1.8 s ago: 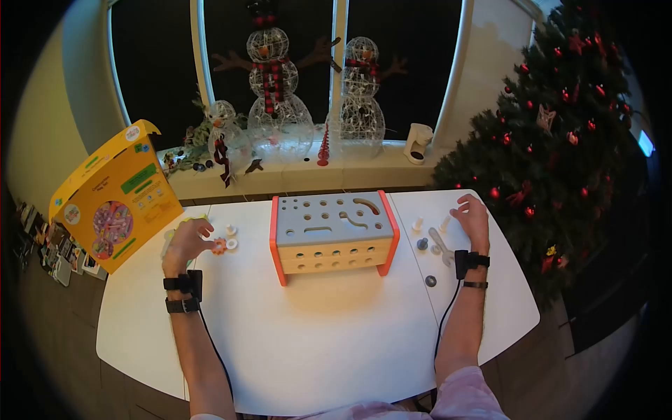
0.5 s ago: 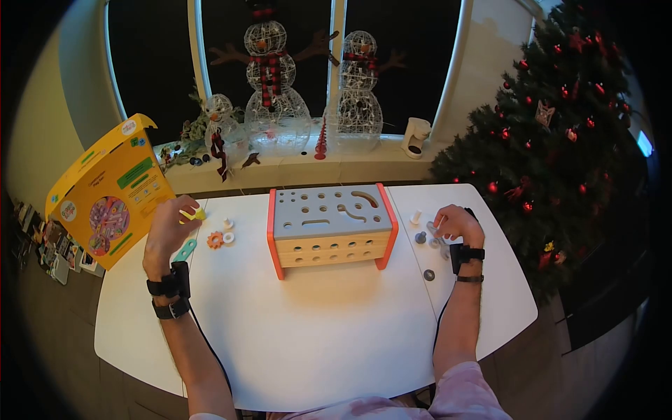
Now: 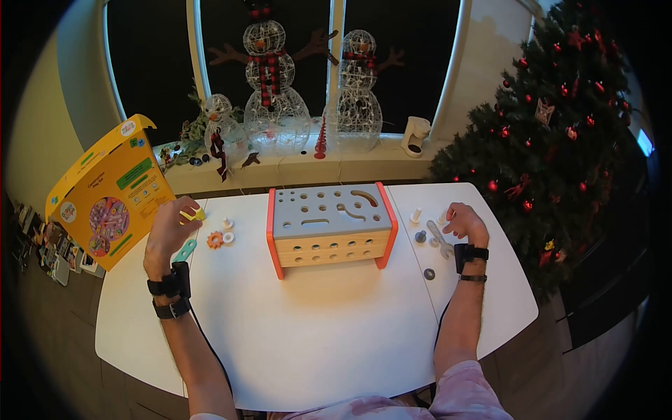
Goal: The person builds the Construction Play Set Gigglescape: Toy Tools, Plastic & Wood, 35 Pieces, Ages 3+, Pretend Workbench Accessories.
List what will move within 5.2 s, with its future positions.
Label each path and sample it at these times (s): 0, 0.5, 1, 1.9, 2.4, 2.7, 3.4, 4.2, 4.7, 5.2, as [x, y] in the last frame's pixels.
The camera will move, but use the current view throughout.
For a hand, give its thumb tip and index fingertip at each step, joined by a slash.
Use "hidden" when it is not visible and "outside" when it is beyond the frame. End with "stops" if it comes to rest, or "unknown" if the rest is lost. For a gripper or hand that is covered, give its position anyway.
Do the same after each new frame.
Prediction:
wooden toy workbench with orange sides: [332, 228] [332, 228] [332, 227] [330, 205] [335, 209] stops
left hand: [199, 222]/[195, 207] [201, 224]/[196, 209] [282, 266]/[282, 243] [280, 211]/[275, 213] [280, 195]/[284, 210] [280, 194]/[285, 212] [283, 195]/[287, 216] [286, 195]/[284, 218] [244, 177]/[247, 197] [203, 188]/[197, 195]
right hand: [444, 232]/[450, 220] [439, 235]/[443, 224] [387, 254]/[380, 244] [380, 183]/[377, 205] [389, 174]/[379, 204] [390, 178]/[387, 206] [416, 226]/[416, 217] [435, 228]/[439, 220] [433, 229]/[446, 228] [438, 217]/[448, 219]

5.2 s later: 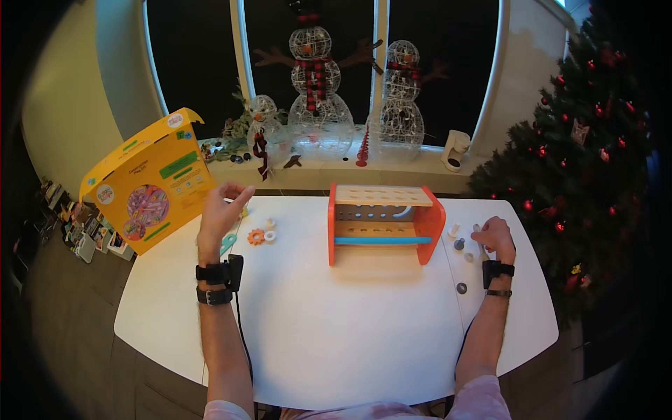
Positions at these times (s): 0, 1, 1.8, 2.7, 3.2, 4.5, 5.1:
gray toy wrench: [481, 244] [487, 192] [385, 204] [335, 231] [350, 246] stops
white toy nut: [270, 236] [271, 236] [329, 210] [320, 194] [339, 213] hidden hidden
white toy bolt: [270, 224] [270, 224] [270, 224] [270, 224] [270, 224] [324, 222] [331, 225]
left hand: [252, 186]/[245, 192] [270, 238]/[265, 228] [323, 212]/[327, 205] [307, 172]/[311, 190] [269, 209]/[260, 199] [326, 225]/[324, 212] [330, 228]/[333, 217]
right hand: [474, 233]/[484, 236] [497, 201]/[508, 201] [419, 213]/[410, 192] [340, 241]/[332, 222] [361, 255]/[353, 237] [342, 245]/[338, 239] [347, 245]/[343, 237]

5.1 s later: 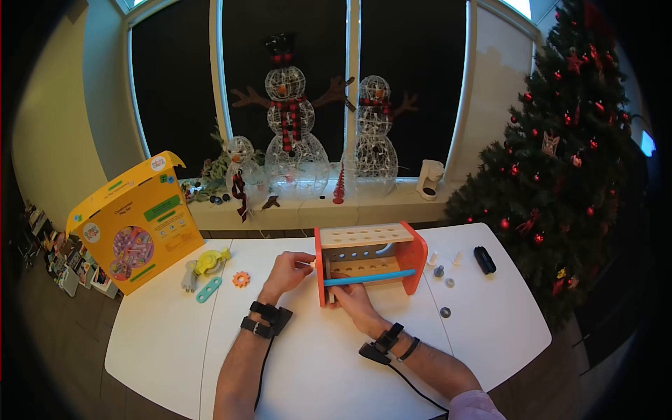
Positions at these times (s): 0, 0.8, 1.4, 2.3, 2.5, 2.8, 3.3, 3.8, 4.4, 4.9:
right hand: [330, 283]/[325, 276] [330, 285]/[324, 278] [327, 282]/[322, 280] [326, 284]/[321, 284] stops

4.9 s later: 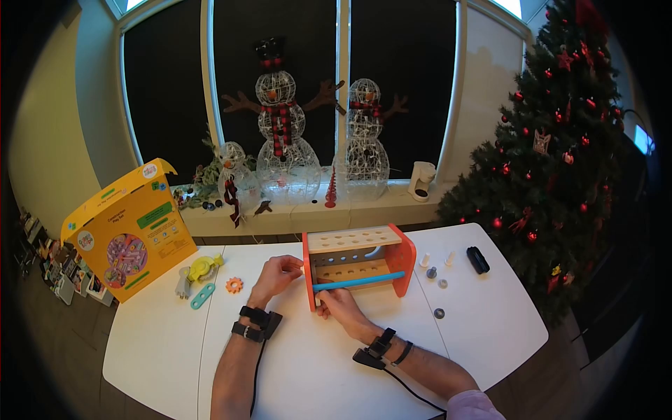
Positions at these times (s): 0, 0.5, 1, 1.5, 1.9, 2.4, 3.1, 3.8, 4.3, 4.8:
wooden toy workbench with orange sides: [358, 264] [358, 264] [358, 264] [358, 264] [358, 264] [358, 264] [350, 269] [344, 273] stops
gray toy wrench: [316, 293] [316, 293] [316, 293] [317, 294] [316, 294] [316, 295] [317, 314] [347, 318] [340, 299] [348, 303]
left hand: [300, 265]/[302, 261] [302, 270]/[301, 262] [301, 269]/[300, 266] [302, 270]/[301, 263] [301, 271]/[300, 265] [300, 273]/[300, 265] [305, 276]/[306, 242] [312, 284]/[306, 263] [344, 312]/[345, 310] [342, 315]/[339, 302]
right hand: [319, 290]/[312, 292] [319, 290]/[312, 293] [318, 290]/[312, 291] [318, 288]/[311, 295] [317, 289]/[311, 296] [316, 290]/[311, 296] [323, 314]/[317, 305] [358, 345]/[343, 333] [366, 345]/[356, 337] [439, 321]/[429, 314]

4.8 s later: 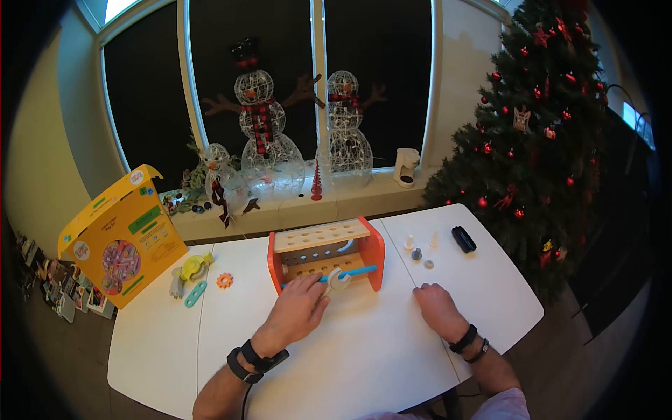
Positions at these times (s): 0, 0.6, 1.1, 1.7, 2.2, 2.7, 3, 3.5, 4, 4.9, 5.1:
gray toy wrench: [332, 288] [337, 287] [348, 304] [344, 294] [341, 294] [338, 280] [339, 269] [339, 269] [339, 262] stops
dark gray toy nut: [412, 294] [391, 294] [366, 294] [361, 285] [348, 272] [336, 259] [334, 248] hidden hidden hidden hidden
dark gray toy bolt: [416, 254] [416, 254] [416, 254] [416, 254] [416, 253] [394, 216] [361, 223] [363, 224] [337, 224] [335, 231] [335, 231]
left hand: [327, 300]/[323, 287] [329, 301]/[325, 296] [337, 305]/[347, 315] [334, 302]/[346, 307] [342, 306]/[350, 297] [342, 285]/[348, 278] [344, 270]/[348, 266] [340, 262]/[346, 256] [340, 256]/[347, 247] stops
right hand: [428, 302]/[417, 295] [393, 298]/[393, 291] [373, 302]/[372, 294] [411, 251]/[409, 241] [415, 254]/[420, 246] [394, 219]/[391, 210] [364, 227]/[358, 218] [365, 225]/[360, 211] [335, 224]/[335, 216] [339, 226]/[331, 222] [339, 226]/[332, 223]

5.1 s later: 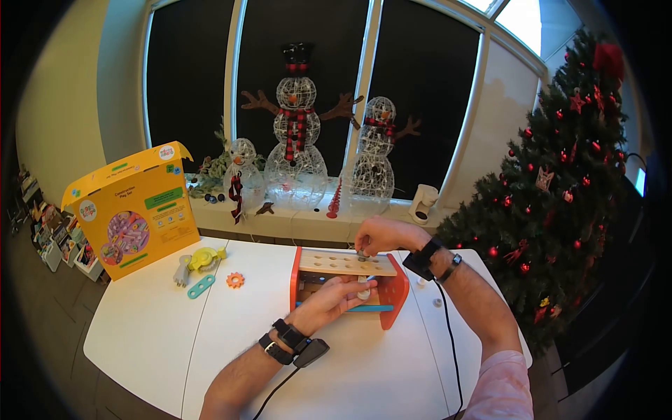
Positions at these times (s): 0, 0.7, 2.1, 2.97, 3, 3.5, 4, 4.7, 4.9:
gray toy wrench: [363, 288] [362, 288] [362, 287] [362, 288] [362, 288] [362, 287] [369, 305] [396, 370] [398, 368]
left hand: [367, 281]/[371, 272] [366, 281]/[370, 271] [365, 280]/[370, 270] [365, 280]/[370, 270] [366, 280]/[370, 270] [366, 279]/[371, 270] [372, 310]/[378, 300] [381, 379]/[393, 370] [389, 381]/[402, 368]
right hand: [367, 251]/[360, 247] [350, 246]/[362, 248] [352, 252]/[367, 256] [352, 257]/[367, 256] [352, 256]/[367, 256] [352, 255]/[362, 255] [383, 285]/[399, 287] [405, 373]/[397, 362] [409, 377]/[401, 366]

